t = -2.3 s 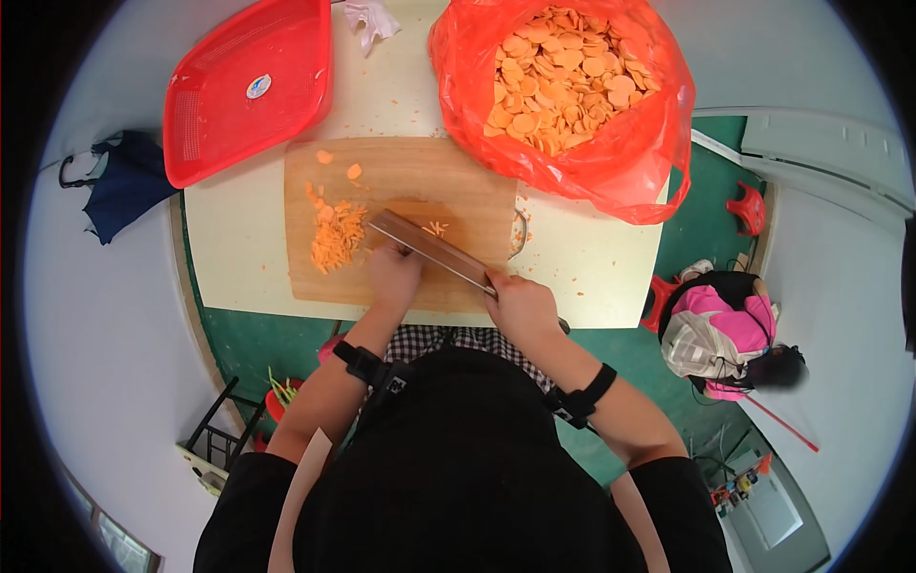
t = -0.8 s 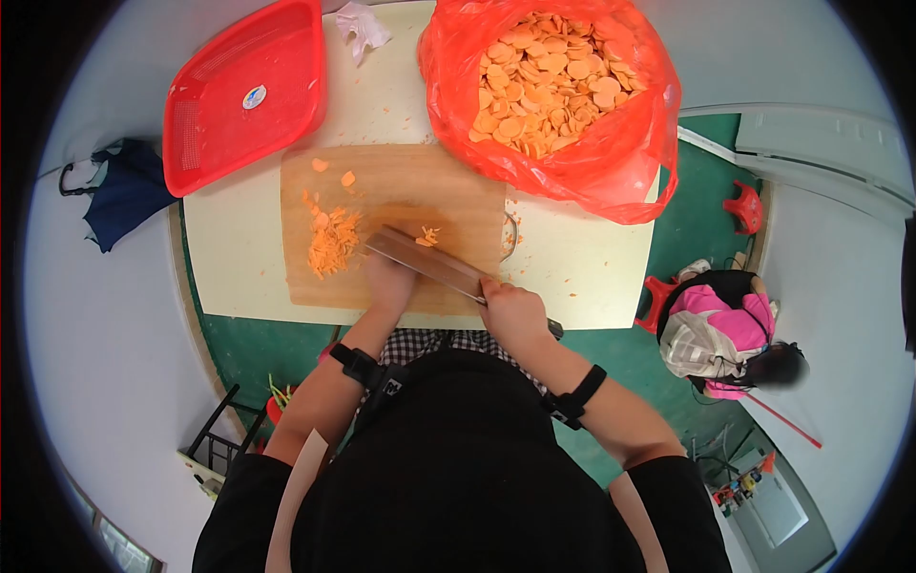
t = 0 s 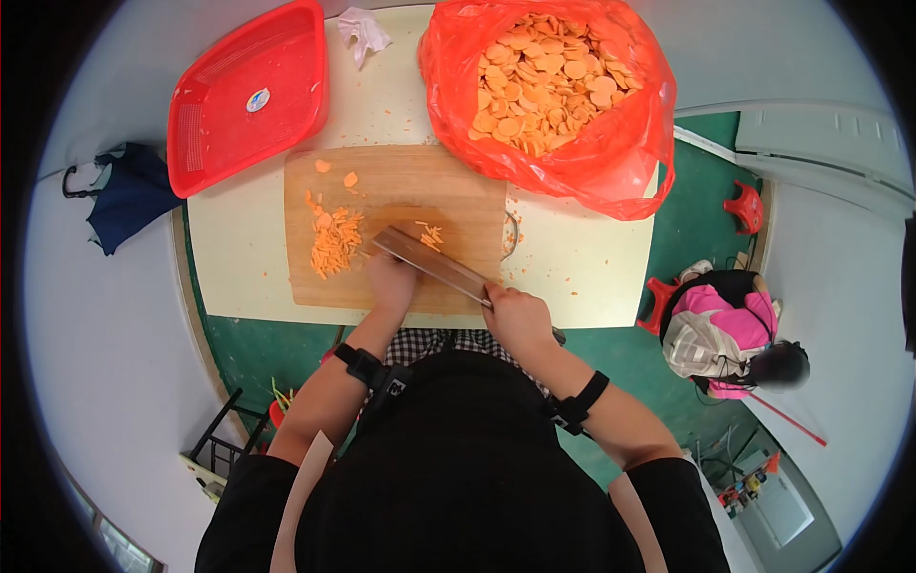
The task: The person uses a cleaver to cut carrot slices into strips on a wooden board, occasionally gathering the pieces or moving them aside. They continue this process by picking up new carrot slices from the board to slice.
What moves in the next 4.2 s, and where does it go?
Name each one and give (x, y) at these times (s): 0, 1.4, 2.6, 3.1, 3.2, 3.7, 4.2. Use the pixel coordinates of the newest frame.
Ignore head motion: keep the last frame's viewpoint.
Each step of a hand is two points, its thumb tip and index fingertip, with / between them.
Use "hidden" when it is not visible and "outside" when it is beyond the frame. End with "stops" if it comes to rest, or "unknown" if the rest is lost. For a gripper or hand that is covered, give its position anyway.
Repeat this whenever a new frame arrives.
steel cleaver: (435, 265) (449, 267) (456, 268) (444, 270) (439, 266) (465, 266) (502, 258)
left hand: (416, 254)/(411, 247) (417, 256)/(412, 249) (413, 252)/(406, 248) (406, 253)/(402, 249) (409, 252)/(404, 251) (406, 247)/(403, 241) (449, 264)/(444, 218)
right hand: (486, 303)/(495, 296) (500, 304)/(507, 298) (507, 303)/(507, 295) (494, 306)/(503, 305) (488, 302)/(493, 299) (507, 308)/(510, 305) (529, 310)/(531, 310)

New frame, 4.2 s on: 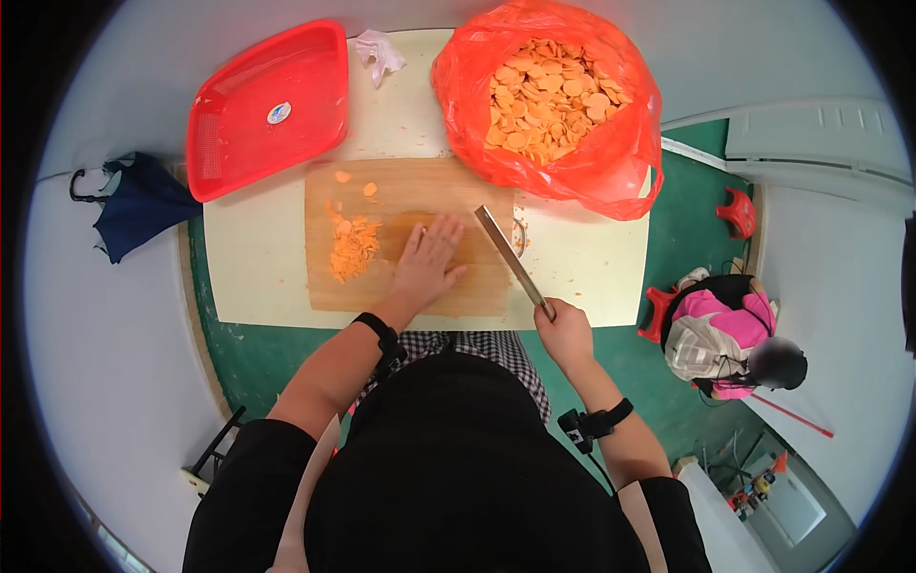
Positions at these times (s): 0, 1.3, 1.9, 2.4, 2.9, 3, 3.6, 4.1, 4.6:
steel cleaver: (512, 259) (449, 280) (445, 276) (469, 266) (462, 258) (435, 265) (492, 259) (445, 260) (446, 257)
round carrot slice: hidden (344, 228) (333, 221) (404, 251) (361, 217) (345, 209) (441, 246) (342, 192) (371, 221)
left hand: (463, 267)/(458, 225) (340, 236)/(337, 225) (339, 226)/(339, 221) (397, 249)/(400, 238) (354, 219)/(354, 211) (338, 213)/(339, 206) (437, 251)/(440, 242) (338, 196)/(337, 187) (362, 219)/(367, 211)
right hand: (539, 306)/(540, 307) (474, 329)/(479, 328) (472, 324)/(476, 324) (494, 315)/(496, 317) (491, 303)/(495, 306) (472, 304)/(477, 303) (518, 303)/(521, 299) (480, 310)/(489, 290) (458, 310)/(463, 299)

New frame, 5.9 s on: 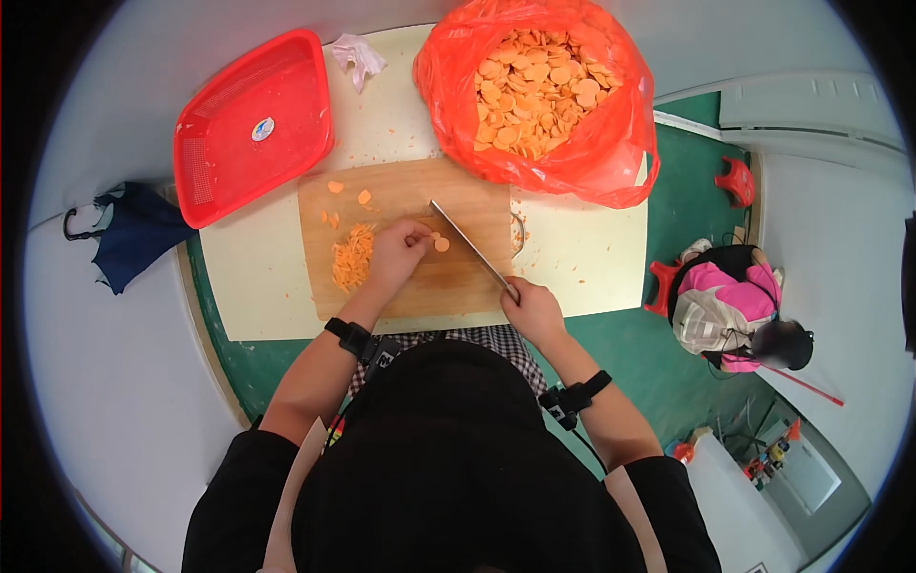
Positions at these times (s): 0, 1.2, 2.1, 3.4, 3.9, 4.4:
steel cleaver: (474, 249) (462, 266) (444, 256) (458, 263) (449, 258) (450, 264)
left hand: (428, 241)/(428, 235) (428, 268)/(434, 256) stops

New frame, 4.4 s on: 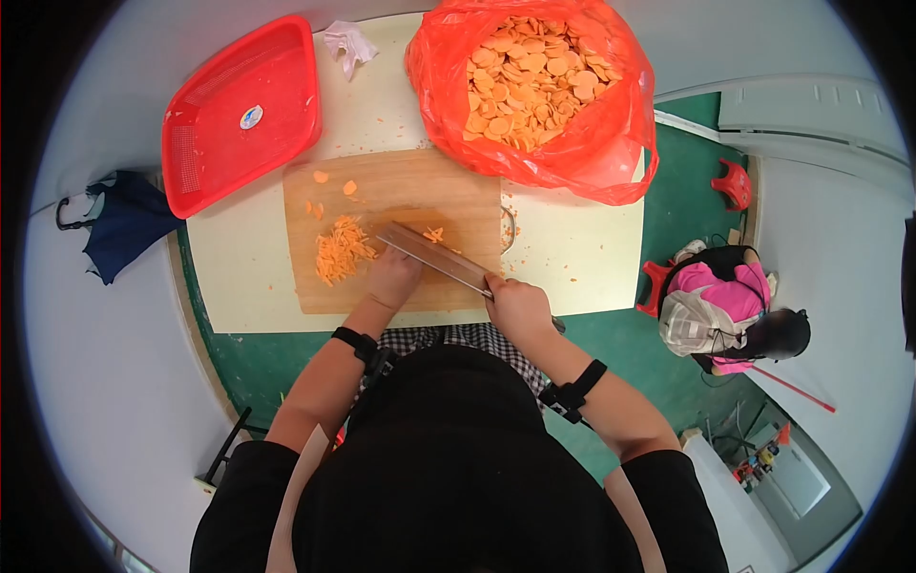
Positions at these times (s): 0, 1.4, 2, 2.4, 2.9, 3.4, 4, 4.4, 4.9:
steel cleaver: (437, 258) (434, 259) (421, 248) (435, 258) (418, 249) (429, 254) (430, 243) (440, 251) (443, 251)
right hand: (489, 297)/(493, 281) (488, 296)/(492, 284) (475, 285)/(480, 277) (489, 297)/(494, 290) (472, 287)/(477, 279) (482, 290)/(486, 285) (479, 279)/(484, 279) (489, 286)/(491, 287) (487, 288)/(491, 290)

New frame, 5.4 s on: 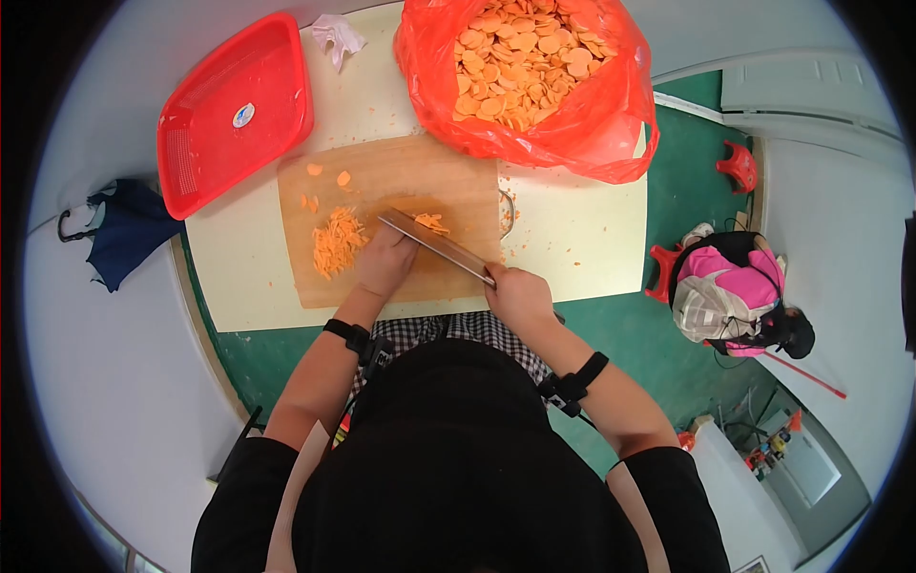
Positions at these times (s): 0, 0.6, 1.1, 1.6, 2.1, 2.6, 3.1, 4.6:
steel cleaver: (439, 246) (445, 254) (425, 240) (437, 249) (447, 233) (444, 254) (440, 240) (460, 237)
left hand: (414, 242)/(417, 238) (414, 246)/(414, 239) (416, 247)/(415, 236) (418, 248)/(416, 236) (417, 245)/(416, 238) (413, 245)/(413, 240) (415, 245)/(412, 237) (309, 178)/(309, 166)
right hand: (489, 284)/(495, 280) (496, 292)/(498, 281) (479, 278)/(483, 271) (487, 286)/(492, 282) (494, 276)/(496, 272) (494, 293)/(493, 287) (484, 279)/(487, 280) (489, 299)/(497, 302)

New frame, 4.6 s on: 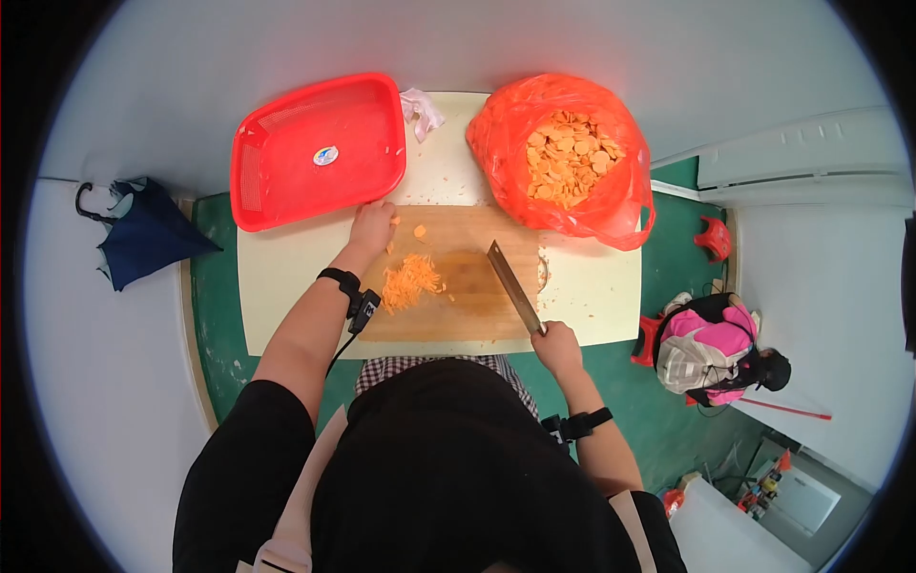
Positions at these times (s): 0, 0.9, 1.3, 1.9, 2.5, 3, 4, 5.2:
steel cleaver: (515, 286) (518, 290) (522, 288) (511, 294) (499, 300) (484, 294) (473, 291) (464, 282)
oval carrot slice: (395, 221) (457, 260) (480, 283) (478, 272) hidden hidden hidden hidden
small carrot slice: (419, 231) (455, 257) (478, 281) (476, 271) hidden hidden hidden hidden
left hand: (389, 225)/(390, 214) (458, 268)/(455, 257) (472, 285)/(474, 270) (468, 287)/(475, 276) (462, 294)/(466, 288) stops
right hand: (537, 333)/(540, 338) (541, 333)/(541, 336) (549, 328)/(547, 330) (546, 321)/(542, 318) (547, 329)/(544, 313) (531, 324)/(530, 307) (520, 322)/(520, 306) (513, 311)/(512, 301)

